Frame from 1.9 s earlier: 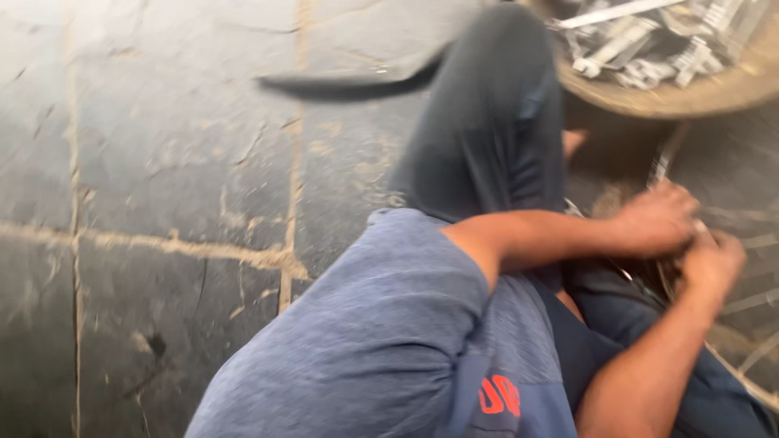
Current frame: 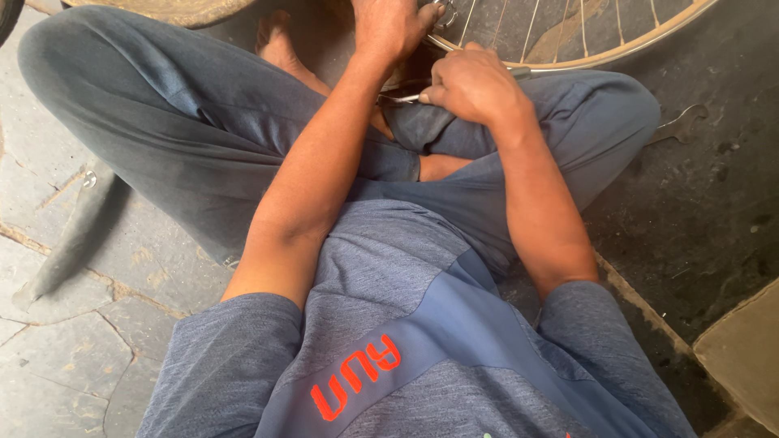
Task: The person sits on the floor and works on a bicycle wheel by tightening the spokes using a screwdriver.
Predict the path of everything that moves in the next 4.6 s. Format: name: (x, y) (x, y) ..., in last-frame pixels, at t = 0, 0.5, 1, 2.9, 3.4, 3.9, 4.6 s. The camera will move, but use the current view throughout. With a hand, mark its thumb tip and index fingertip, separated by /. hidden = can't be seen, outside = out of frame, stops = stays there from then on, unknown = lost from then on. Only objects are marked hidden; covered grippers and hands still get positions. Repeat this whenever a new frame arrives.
screwdriver with dark green handle: (420, 97) (518, 116) (492, 85) hidden hidden hidden outside
right hand: (425, 97)/(444, 91) (551, 83)/(518, 97) (475, 138)/(490, 83) unknown

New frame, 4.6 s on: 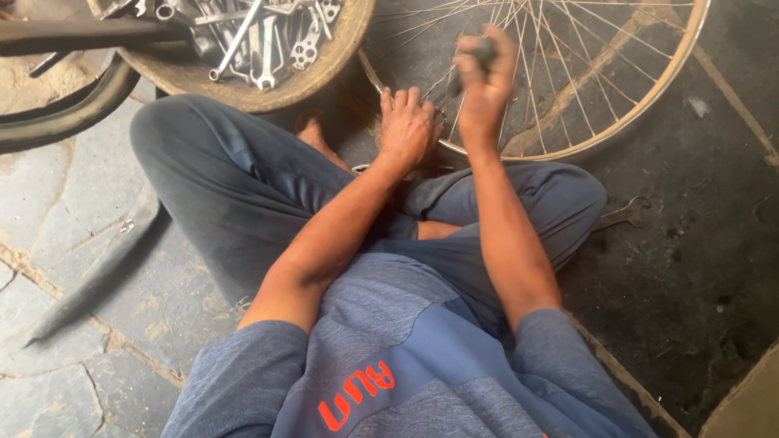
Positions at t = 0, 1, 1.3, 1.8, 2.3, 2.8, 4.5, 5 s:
screwdriver with dark green handle: (469, 68) (437, 182) stops
left hand: (439, 128)/(424, 112) (427, 120)/(417, 113) (432, 124)/(418, 116) (435, 123)/(417, 104) (435, 125)/(420, 110) (436, 129)/(424, 113) (426, 103)/(424, 102) unknown
right hand: (462, 61)/(483, 30) (447, 125)/(455, 119) (441, 118)/(442, 124) (445, 114)/(452, 121) (441, 112)/(452, 125) (438, 114)/(448, 134) (444, 112)/(448, 112) (459, 116)/(464, 118)

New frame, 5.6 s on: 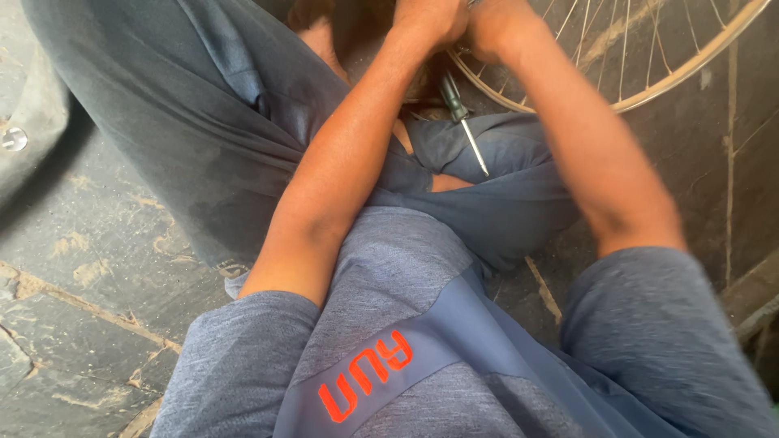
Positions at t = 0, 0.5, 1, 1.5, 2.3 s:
left hand: (457, 3)/(456, 4) (458, 33)/(452, 21) (461, 35)/(451, 24) (475, 47)/(465, 32) (461, 53)/(454, 39)
right hand: (486, 45)/(485, 43) (497, 41)/(500, 5) (485, 23)/(488, 5) (482, 27)/(478, 18) (471, 44)/(463, 23)

